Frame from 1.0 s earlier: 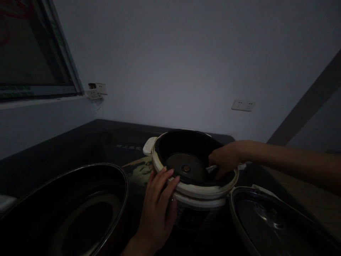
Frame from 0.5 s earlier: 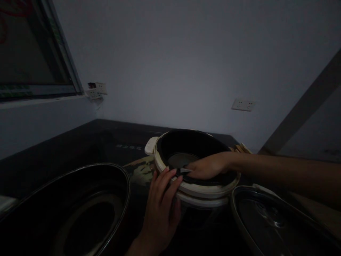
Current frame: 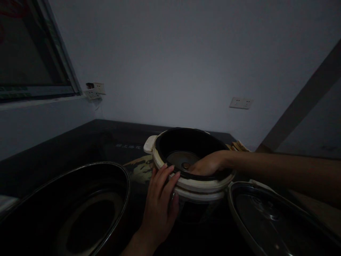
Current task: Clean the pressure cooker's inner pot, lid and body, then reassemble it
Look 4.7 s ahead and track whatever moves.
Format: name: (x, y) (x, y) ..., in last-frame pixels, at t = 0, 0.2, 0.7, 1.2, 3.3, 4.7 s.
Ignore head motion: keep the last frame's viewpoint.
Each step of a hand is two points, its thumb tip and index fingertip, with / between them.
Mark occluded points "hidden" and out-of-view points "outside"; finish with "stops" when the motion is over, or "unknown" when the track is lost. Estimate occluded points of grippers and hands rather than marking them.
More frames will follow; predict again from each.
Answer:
black and white cleaning cloth: (189, 174) (202, 173) hidden hidden (193, 137) (207, 146)
left hand: (171, 192)/(179, 175) (172, 191)/(179, 174) (172, 192)/(178, 174) (171, 193)/(179, 174) (170, 189)/(174, 170) (170, 190)/(175, 170)
right hand: (179, 183)/(187, 194) (204, 184)/(212, 189) unknown

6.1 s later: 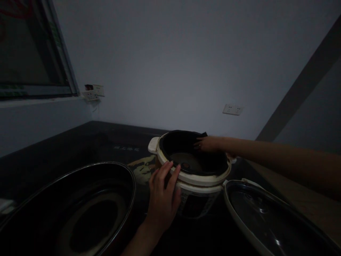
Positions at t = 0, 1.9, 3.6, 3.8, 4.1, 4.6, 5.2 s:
black and white cleaning cloth: (200, 141) (172, 152) hidden (176, 144) (173, 150) (177, 152) (184, 137)
right hand: (199, 154)/(195, 152) (160, 149)/(161, 150) unknown

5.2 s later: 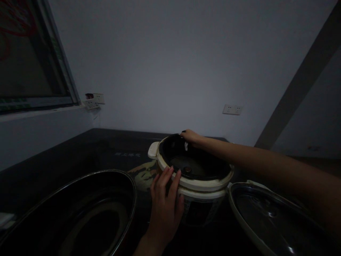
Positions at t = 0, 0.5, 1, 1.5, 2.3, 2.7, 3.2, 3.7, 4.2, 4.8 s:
black and white cleaning cloth: (184, 140) (176, 142) (168, 145) (168, 143) (163, 158) (158, 157) (164, 160) (169, 169) (176, 176) (179, 182)
left hand: (176, 192)/(180, 173) (176, 192)/(180, 172) (176, 192)/(180, 173) (177, 192)/(179, 172) (162, 186)/(154, 168) (164, 183)/(157, 166) (164, 182)/(158, 166) (164, 182)/(158, 166) (165, 183)/(158, 166) (166, 185)/(157, 166)
right hand: (176, 134)/(177, 134) (165, 136)/(166, 136) (162, 141)/(161, 144) (162, 141)/(162, 143) (160, 170)/(156, 151) (161, 159)/(153, 155) (172, 167)/(159, 160) (183, 191)/(168, 169) (187, 183)/(169, 174) (191, 194)/(172, 185)

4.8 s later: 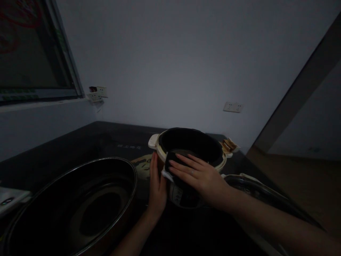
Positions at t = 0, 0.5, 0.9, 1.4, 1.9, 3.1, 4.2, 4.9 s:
black and white cleaning cloth: (175, 169) (164, 161) (198, 171) (224, 153) (220, 152) (209, 140) (186, 124) (170, 125)
left hand: (164, 171)/(156, 155) (163, 173)/(160, 160) (167, 173)/(163, 156) stops
right hand: (185, 179)/(169, 170) (170, 172)/(161, 162) (212, 184)/(196, 173) (228, 166)/(221, 150) (225, 162)/(217, 148) (207, 144)/(209, 140) (181, 126)/(183, 124) (165, 127)/(166, 126)

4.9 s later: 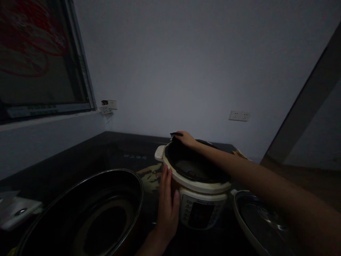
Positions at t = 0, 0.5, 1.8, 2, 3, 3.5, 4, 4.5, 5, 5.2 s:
black and white cleaning cloth: (175, 136) (182, 138) (202, 137) (188, 135) (162, 150) (164, 168) (192, 198) (229, 196) (184, 187) (177, 191)
left hand: (175, 190)/(171, 171) (175, 190)/(170, 171) (175, 190)/(170, 171) (176, 190)/(170, 171) (169, 187)/(164, 170) (165, 185)/(160, 175) (164, 183)/(164, 176) (190, 191)/(197, 186) (189, 166)/(195, 169) (190, 170)/(194, 171)
right hand: (171, 138)/(172, 136) (179, 142)/(179, 139) (200, 142)/(201, 138) (185, 138)/(186, 135) (164, 151)/(157, 150) (168, 175)/(157, 174) (200, 211)/(184, 203) (243, 215)/(223, 204) (173, 205)/(167, 193) (170, 209)/(165, 196)

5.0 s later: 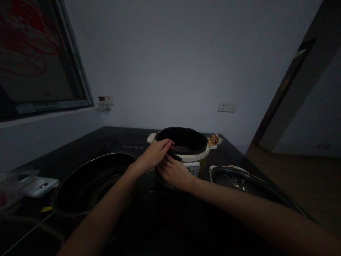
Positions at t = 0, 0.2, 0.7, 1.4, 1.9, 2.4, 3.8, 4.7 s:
black and white cleaning cloth: (169, 161) (165, 166) (165, 181) (174, 184) (176, 171) (182, 185) (199, 164) (203, 174)
left hand: (170, 143)/(176, 146) (172, 146)/(176, 147) (170, 147)/(175, 149) (171, 146)/(174, 149) (172, 147)/(175, 150) (172, 147)/(175, 150) (179, 155)/(183, 153) (178, 155)/(181, 153)
right hand: (160, 172)/(157, 166) (159, 177)/(156, 170) (168, 193)/(163, 188) (178, 197)/(176, 196) (180, 177)/(169, 176) (188, 198)/(188, 199) (193, 177)/(200, 159) (201, 173)/(205, 170)

